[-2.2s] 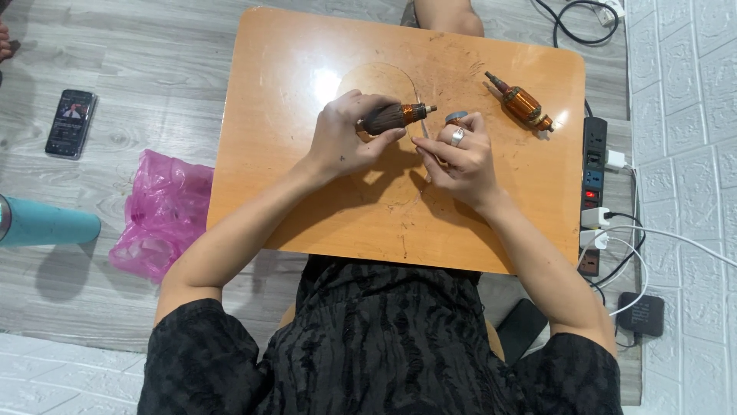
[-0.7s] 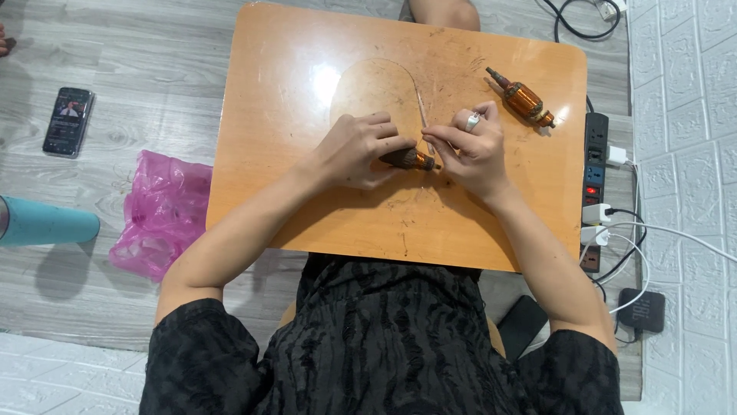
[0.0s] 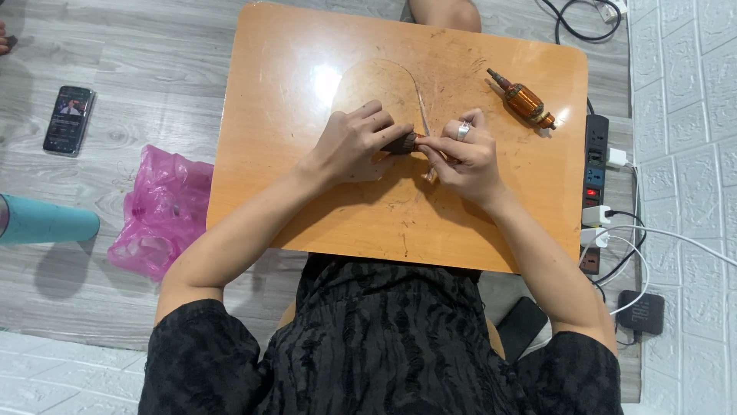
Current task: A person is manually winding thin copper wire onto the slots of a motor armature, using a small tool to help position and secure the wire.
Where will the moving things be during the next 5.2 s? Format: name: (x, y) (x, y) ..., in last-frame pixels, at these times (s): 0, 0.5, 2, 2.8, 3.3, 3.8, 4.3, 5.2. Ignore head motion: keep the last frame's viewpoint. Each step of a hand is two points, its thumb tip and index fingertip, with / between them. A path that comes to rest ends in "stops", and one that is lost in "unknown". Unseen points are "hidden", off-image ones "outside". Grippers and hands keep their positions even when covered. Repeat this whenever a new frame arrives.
brown slotted motor armature with a small copper winding: (400, 143) (400, 130) (401, 123) (406, 133) (404, 153) (407, 145) (404, 133) (399, 120)
copper wire spool with blue-grey ends: hidden hidden hidden hidden (458, 179) (447, 179) stops
left hand: (394, 151)/(404, 131) (403, 142)/(405, 119) (409, 135)/(407, 114) (408, 143)/(412, 131) (410, 168)/(414, 144) (397, 131)/(405, 132) (399, 138)/(408, 122) (401, 132)/(401, 103)

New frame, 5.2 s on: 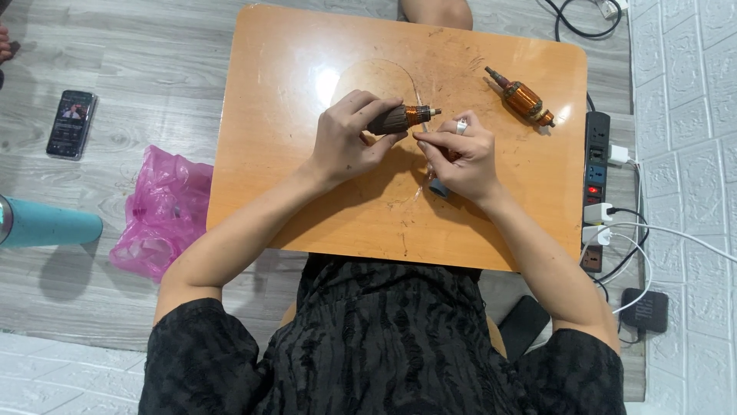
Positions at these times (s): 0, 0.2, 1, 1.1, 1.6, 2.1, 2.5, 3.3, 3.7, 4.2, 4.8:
brown slotted motor armature with a small copper winding: (397, 119) (397, 119) (398, 121) (398, 124) (401, 125) (401, 141) (403, 157) (402, 129) stops
left hand: (399, 131)/(399, 102) (401, 132)/(399, 103) (408, 137)/(405, 103) (409, 138)/(407, 105) (410, 140)/(412, 111) (408, 154)/(413, 133) (390, 159)/(405, 142) (397, 126)/(403, 117) (394, 129)/(401, 108) (400, 135)/(402, 106) (407, 140)/(409, 107)

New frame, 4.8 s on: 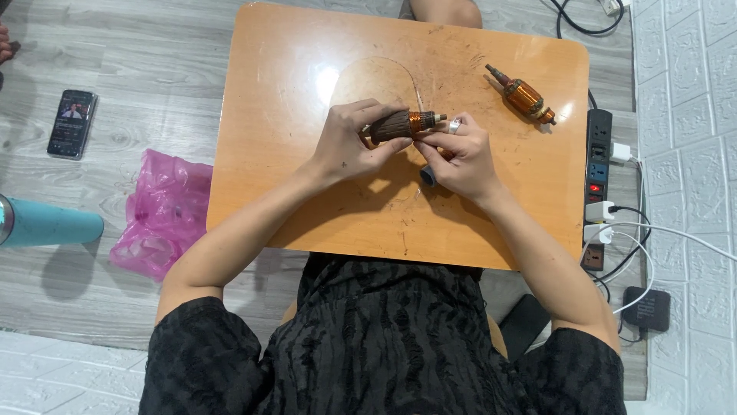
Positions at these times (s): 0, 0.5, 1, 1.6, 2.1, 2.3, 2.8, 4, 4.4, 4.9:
brown slotted motor armature with a small copper winding: (400, 124) (405, 147) (412, 152) (404, 140) (404, 133) (405, 133) (404, 133) (405, 124) stops
copper wire spool with blue-grey ends: (431, 174) (437, 172) (436, 168) (434, 161) (433, 183) (430, 180) (431, 198) (436, 206) stops
left hand: (407, 139)/(408, 105) (410, 156)/(416, 129) (401, 147)/(405, 141) (393, 130)/(397, 136) (389, 122)/(396, 131) (390, 125)/(398, 132) (392, 124)/(393, 137) (395, 119)/(395, 122) (393, 122)/(393, 119) (397, 128)/(391, 117)
right hand: (418, 140)/(414, 145) (421, 146)/(421, 149) (424, 134)/(425, 134) (422, 137)/(425, 138) (423, 140)/(425, 142) (421, 142)/(424, 146) (421, 149)/(422, 152) (413, 154)/(416, 158) stops

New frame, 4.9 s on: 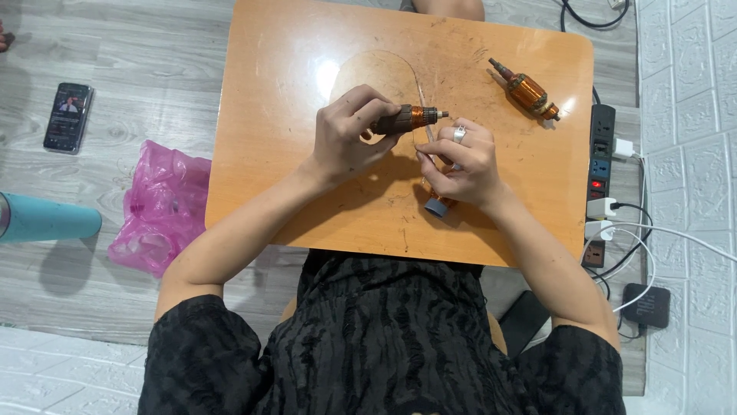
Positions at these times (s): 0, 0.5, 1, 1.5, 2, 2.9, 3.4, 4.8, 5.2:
brown slotted motor armature with a small copper winding: (402, 119) (401, 119) (401, 121) (403, 124) (404, 126) (408, 147) (414, 146) (407, 126) (407, 126)
left hand: (398, 123)/(393, 112) (402, 127)/(396, 109) (401, 129)/(398, 108) (407, 133)/(403, 107) (412, 137)/(404, 109) (410, 149)/(408, 132) (401, 142)/(401, 140) (384, 122)/(397, 134) (385, 123)/(396, 130)
right hand: (416, 148)/(419, 154) (418, 146)/(421, 151) (418, 144)/(421, 149) (421, 141)/(425, 146) (425, 140)/(425, 138) (424, 135)/(423, 131) (425, 134)/(425, 136) (420, 140)/(419, 138) (419, 146)/(417, 143)

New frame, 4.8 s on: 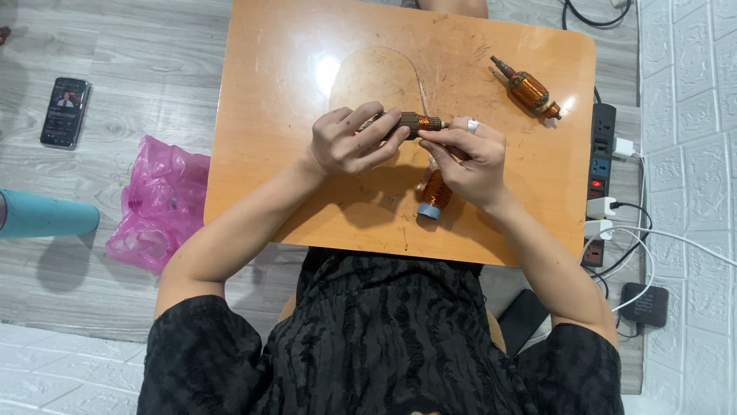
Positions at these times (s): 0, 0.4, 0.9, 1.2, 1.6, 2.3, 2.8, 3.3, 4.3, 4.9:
left hand: (384, 119)/(397, 132) (385, 120)/(397, 128) (392, 112)/(398, 132) (396, 112)/(398, 132) (391, 115)/(397, 128) (393, 111)/(396, 119) (390, 113)/(397, 118) (398, 109)/(398, 113) (403, 122)/(397, 102) (406, 127)/(402, 100)

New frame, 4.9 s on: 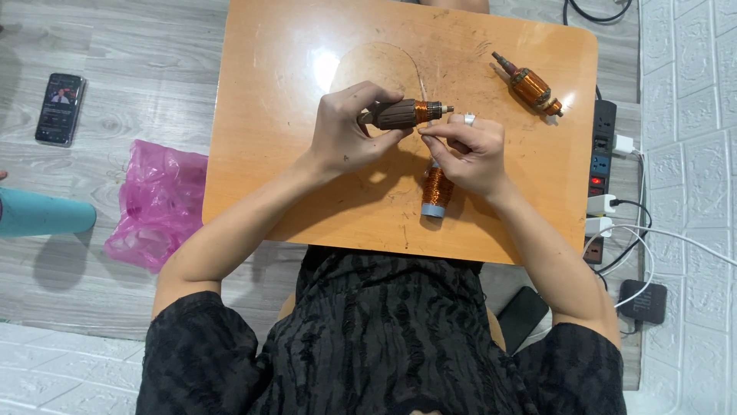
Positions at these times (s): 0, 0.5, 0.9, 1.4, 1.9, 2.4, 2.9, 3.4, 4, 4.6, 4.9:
brown slotted motor armature with a small copper winding: (403, 113) (402, 113) (401, 113) (403, 114) (404, 117) (408, 141) (409, 126) (408, 118) (409, 121) stops
left hand: (405, 123)/(400, 95) (406, 125)/(400, 93) (409, 124)/(401, 93) (411, 125)/(403, 94) (412, 132)/(405, 98) (410, 148)/(412, 127) (401, 113)/(404, 121) (393, 109)/(400, 113) (396, 110)/(404, 125) (392, 104)/(397, 127) (395, 109)/(396, 132)
right hand: (422, 135)/(421, 134) (423, 134)/(422, 134) (421, 131)/(419, 133) (424, 130)/(422, 127) (424, 135)/(421, 126) (429, 127)/(428, 122) (421, 129)/(420, 128) (424, 127)/(421, 119) (436, 135)/(429, 128) (425, 148)/(418, 139) (431, 148)/(422, 136)

